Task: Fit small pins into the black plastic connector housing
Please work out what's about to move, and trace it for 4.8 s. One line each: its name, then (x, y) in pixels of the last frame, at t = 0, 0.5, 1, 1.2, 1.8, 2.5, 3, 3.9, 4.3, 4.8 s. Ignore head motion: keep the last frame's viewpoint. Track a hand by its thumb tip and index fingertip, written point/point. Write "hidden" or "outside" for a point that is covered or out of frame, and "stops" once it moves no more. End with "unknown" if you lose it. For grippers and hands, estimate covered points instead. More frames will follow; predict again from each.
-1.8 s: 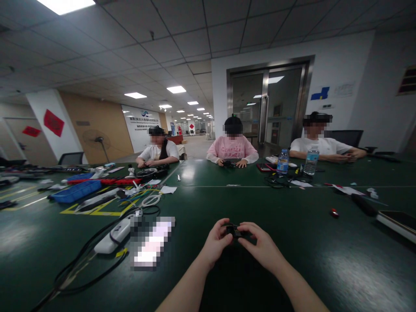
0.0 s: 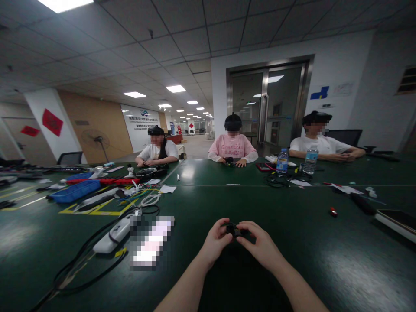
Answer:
small metal pin insert: hidden hidden (239, 227) (244, 223) (257, 212) (260, 212) (249, 217) hidden hidden (236, 228)
right hand: (240, 237)/(235, 229) (240, 237)/(235, 231) (243, 230)/(240, 222) (246, 226)/(243, 219) (259, 216)/(258, 209) (263, 214)/(262, 209) (251, 221)/(249, 213) (241, 238)/(235, 231) (243, 239)/(237, 225) (243, 235)/(239, 222)

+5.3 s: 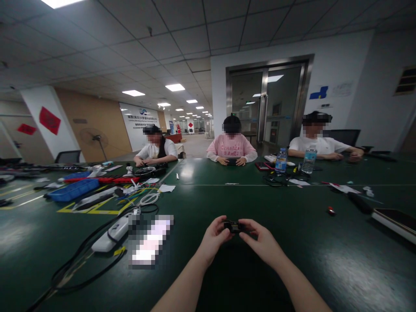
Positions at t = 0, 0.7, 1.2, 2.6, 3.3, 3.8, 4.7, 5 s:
small metal pin insert: (235, 227) (235, 227) (235, 227) (234, 227) hidden hidden (255, 213) (263, 211)
right hand: (242, 234)/(237, 222) (242, 233)/(238, 222) (243, 234)/(238, 221) (242, 234)/(238, 222) (239, 236)/(234, 228) (240, 237)/(235, 230) (257, 216)/(255, 209) (266, 212)/(264, 206)

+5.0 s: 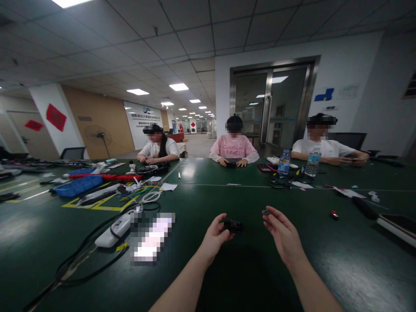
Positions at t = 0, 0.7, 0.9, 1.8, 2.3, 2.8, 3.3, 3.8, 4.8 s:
small metal pin insert: (265, 212) (267, 211) (266, 212) (249, 219) (245, 222) (241, 224) (237, 227) stops
right hand: (269, 213)/(267, 208) (273, 213)/(271, 207) (272, 213)/(269, 207) (250, 222)/(248, 214) (240, 235)/(235, 228) (239, 235)/(236, 228) (243, 236)/(239, 221) (244, 234)/(240, 226) (245, 232)/(241, 220)

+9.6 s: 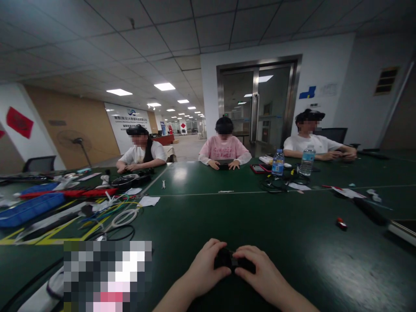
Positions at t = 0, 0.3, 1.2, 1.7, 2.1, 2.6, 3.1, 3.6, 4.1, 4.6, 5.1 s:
black plastic connector housing: (231, 261) (232, 260) (229, 256) (228, 253) (226, 253) (227, 255) stops
small metal pin insert: (235, 261) (235, 261) (238, 253) (251, 237) (258, 236) (260, 237) (259, 239) (256, 240) (246, 248) (233, 256) (233, 256)
right hand: (239, 271)/(232, 259) (239, 270)/(232, 260) (241, 257)/(236, 249) (253, 243)/(249, 232) (262, 239)/(258, 229) (264, 238)/(258, 231) (261, 239)/(257, 232) (259, 241)/(255, 232) (249, 250)/(245, 239) (238, 267)/(231, 258) (239, 269)/(231, 259)

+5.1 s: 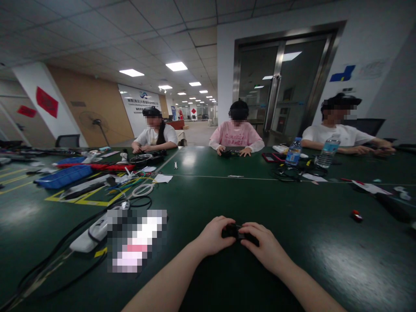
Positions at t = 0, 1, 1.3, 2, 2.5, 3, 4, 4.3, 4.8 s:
small metal pin insert: (240, 231) (241, 227) (241, 228) (241, 231) (243, 228) (259, 217) (264, 215) (263, 215) (259, 217)
right hand: (245, 242)/(238, 233) (247, 235)/(244, 220) (247, 235)/(243, 221) (244, 238)/(240, 230) (247, 233)/(244, 226) (260, 222)/(258, 215) (266, 219)/(263, 212) (264, 219)/(262, 212) (261, 221)/(258, 214)

